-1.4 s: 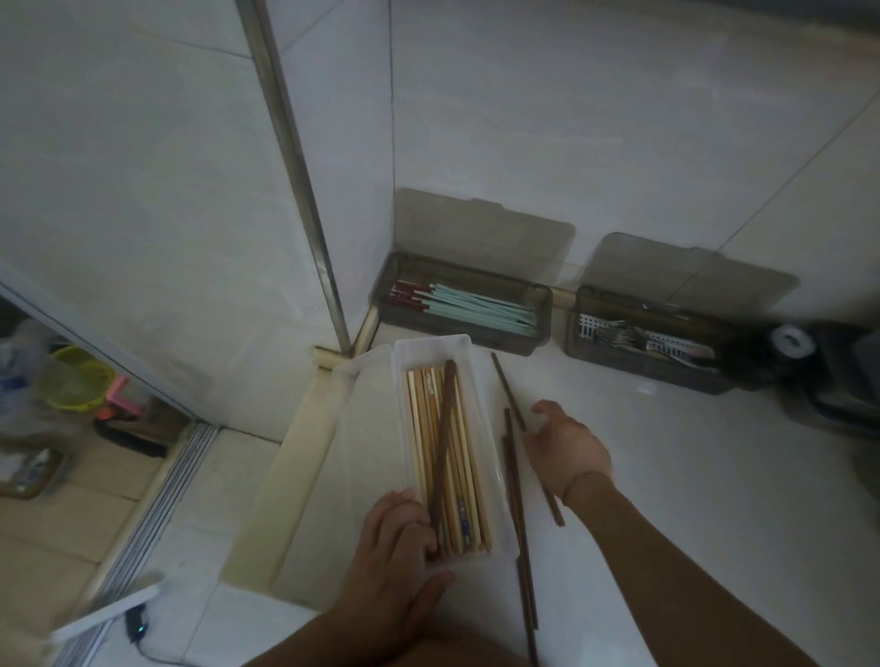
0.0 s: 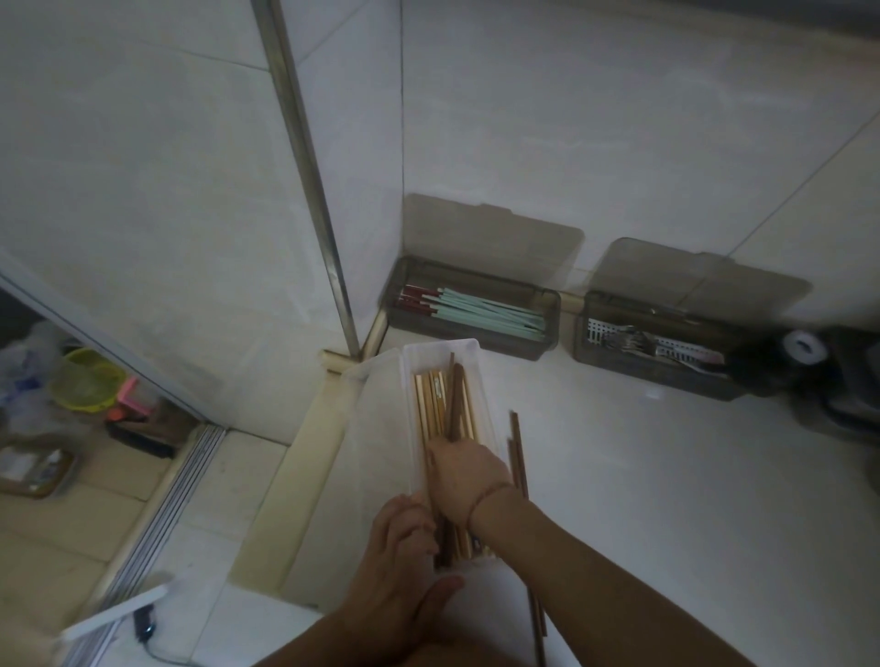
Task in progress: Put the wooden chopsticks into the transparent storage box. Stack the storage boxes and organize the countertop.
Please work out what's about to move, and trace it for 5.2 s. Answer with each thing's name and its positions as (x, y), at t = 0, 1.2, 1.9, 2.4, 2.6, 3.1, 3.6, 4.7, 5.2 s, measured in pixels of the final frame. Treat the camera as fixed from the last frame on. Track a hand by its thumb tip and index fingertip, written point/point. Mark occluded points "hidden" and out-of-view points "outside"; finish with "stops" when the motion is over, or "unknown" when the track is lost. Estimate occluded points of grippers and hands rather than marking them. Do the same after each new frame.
dark wooden chopstick: (529, 521) (544, 512) (448, 444) hidden hidden hidden hidden hidden hidden
dark wooden chopstick: (525, 556) (525, 556) (525, 556) (525, 556) (525, 556) (572, 488) (443, 456) hidden hidden
left hand: (458, 564)/(435, 535) (458, 565)/(436, 533) (459, 564)/(436, 535) (458, 565)/(437, 536) (459, 566)/(438, 533) (459, 568)/(439, 530) (393, 524)/(383, 484) (501, 541)/(482, 486) (521, 598)/(494, 506)
right hand: (439, 464)/(435, 455) (527, 461)/(537, 469) (439, 439)/(430, 404) (499, 421)/(493, 422) (534, 466)/(549, 462) (560, 430)/(548, 415) (441, 427)/(431, 412) (508, 421)/(490, 415) (473, 383)/(482, 348)

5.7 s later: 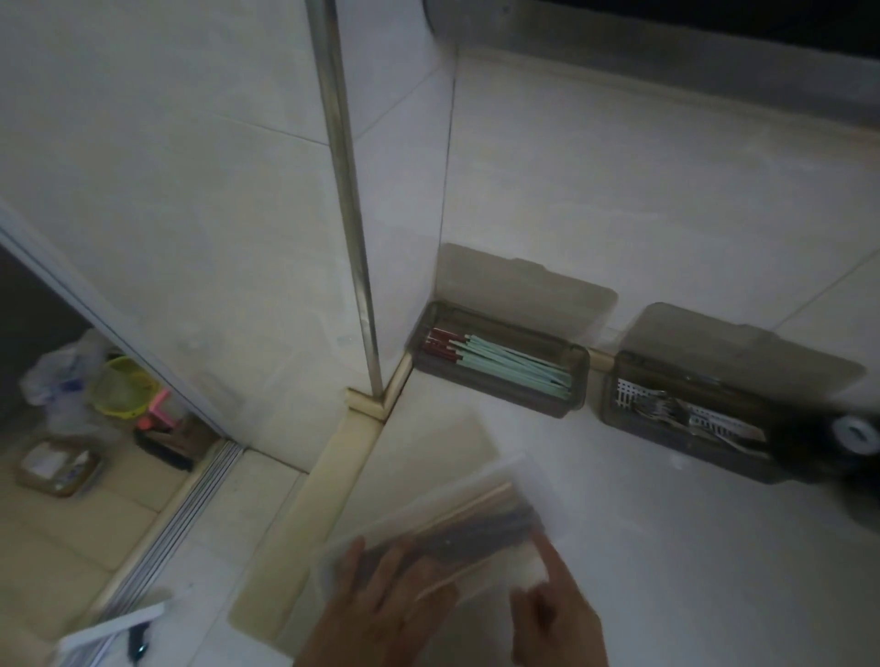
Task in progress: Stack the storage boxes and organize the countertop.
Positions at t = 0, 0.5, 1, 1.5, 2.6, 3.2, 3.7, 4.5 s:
transparent storage box: (437, 543) (438, 516) (476, 506) (476, 506) (476, 506) (476, 506) (476, 506) (464, 508)
gray box of green chopsticks: (498, 360) (498, 360) (501, 356) (504, 357) (494, 354) (500, 363) (599, 444) (644, 419)
gray box of forks: (694, 419) (694, 419) (694, 419) (694, 419) (718, 411) (731, 478) (796, 590) (860, 553)
left hand: (415, 603)/(434, 584) (437, 513)/(482, 471) (460, 352)/(468, 295) (468, 387)/(473, 355) (555, 408)/(570, 346) (490, 389)/(514, 333) (596, 483)/(620, 418) (456, 575)/(485, 477)
right hand: (515, 584)/(516, 516) (558, 354)/(574, 326) (567, 309)/(592, 287) (573, 402)/(571, 393) (709, 459)/(715, 419) (706, 553)/(708, 477) outside/(797, 620) (620, 450)/(633, 382)

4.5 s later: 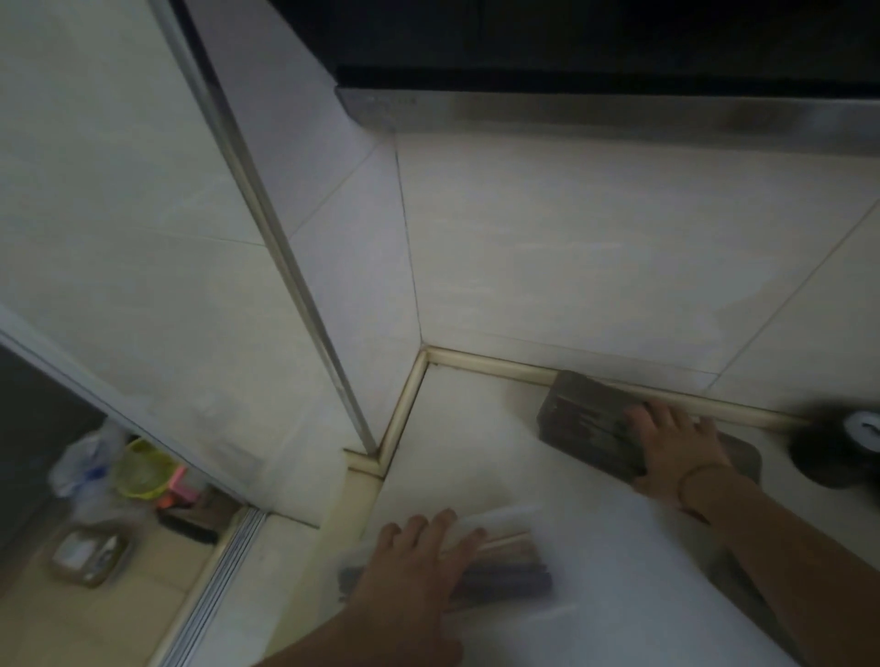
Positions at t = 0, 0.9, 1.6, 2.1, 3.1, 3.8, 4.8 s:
transparent storage box: (447, 571) (499, 380) (498, 392) stops
gray box of green chopsticks: (643, 441) (714, 442) (619, 484) (554, 498) (496, 343) (500, 347) (497, 361)
gray box of forks: (749, 594) (749, 594) (749, 594) (749, 594) (749, 594) (749, 594) outside
left hand: (462, 639)/(482, 527) (482, 395)/(526, 366) (552, 565)/(496, 471) (502, 551)/(472, 477) (482, 382)/(478, 350) (490, 415)/(478, 354) (761, 599)/(751, 576)
right hand: (622, 479)/(625, 405) (730, 478)/(699, 417) (667, 570)/(604, 474) (605, 525)/(641, 481) (552, 405)/(561, 352) (572, 440)/(597, 405) outside

